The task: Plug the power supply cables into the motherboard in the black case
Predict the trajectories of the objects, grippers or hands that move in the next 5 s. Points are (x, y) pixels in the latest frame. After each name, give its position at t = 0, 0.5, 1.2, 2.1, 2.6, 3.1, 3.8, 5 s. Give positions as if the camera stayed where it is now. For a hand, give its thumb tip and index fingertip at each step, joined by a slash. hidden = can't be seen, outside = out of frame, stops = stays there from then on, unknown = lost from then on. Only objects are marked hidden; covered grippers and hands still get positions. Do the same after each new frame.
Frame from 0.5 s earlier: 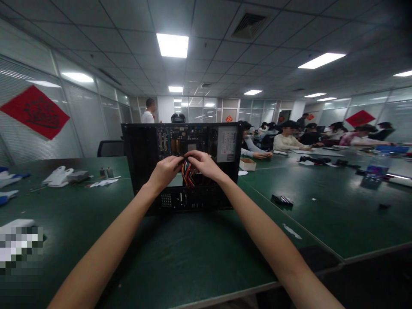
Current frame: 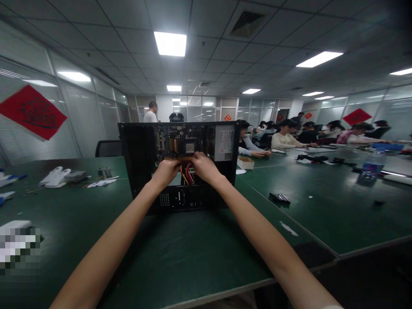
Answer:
left hand: (181, 165)/(185, 164) (183, 171)/(187, 172) stops
right hand: (196, 164)/(190, 162) (202, 172)/(201, 172) (201, 173)/(199, 172) (200, 174)/(199, 173) (197, 174)/(197, 172) (193, 170)/(190, 170) stops

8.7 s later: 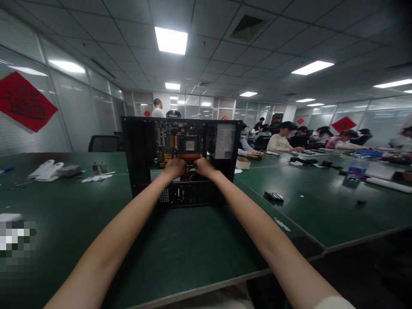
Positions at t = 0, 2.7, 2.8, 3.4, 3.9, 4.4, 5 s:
black computer case: (183, 162) (169, 171) (170, 169) (175, 167) (175, 162) (178, 162) (174, 165)

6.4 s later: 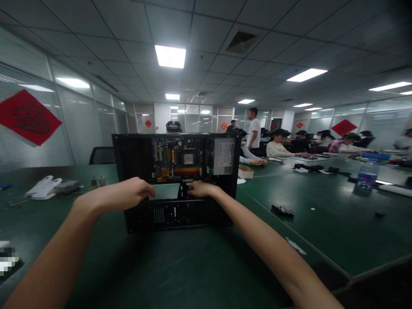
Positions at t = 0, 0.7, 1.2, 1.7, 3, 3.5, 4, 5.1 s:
multicolored power supply cable bundle: (190, 190) (188, 180) (195, 187) (188, 187) stops
right hand: (188, 192)/(189, 196) (184, 177)/(185, 181) (191, 184)/(188, 184) (193, 177)/(185, 170) (198, 181)/(197, 181) (196, 187)/(196, 186) stops

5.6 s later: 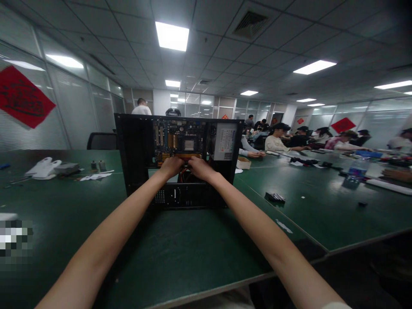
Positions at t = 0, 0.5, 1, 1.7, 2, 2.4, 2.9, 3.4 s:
multicolored power supply cable bundle: (185, 172) (184, 172) (184, 173) (185, 172) (186, 173) (188, 173) (187, 173) (196, 177)
left hand: (183, 167)/(182, 168) (182, 168)/(183, 167) (183, 168)/(185, 168) (183, 167)/(183, 169) (184, 167)/(182, 170) (183, 167)/(182, 169) (181, 165)/(182, 167) (187, 177)/(184, 181)

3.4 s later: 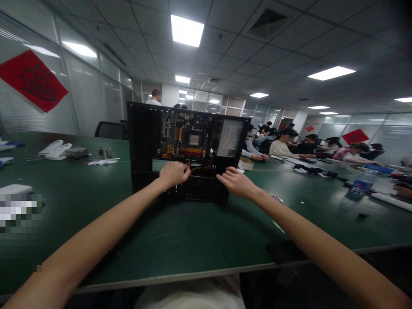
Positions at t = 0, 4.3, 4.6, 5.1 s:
black computer case: (186, 154) (164, 157) (171, 161) (190, 154)
right hand: (224, 180)/(216, 177) (132, 205)/(140, 196) (177, 196)/(187, 194) (217, 176)/(220, 176)

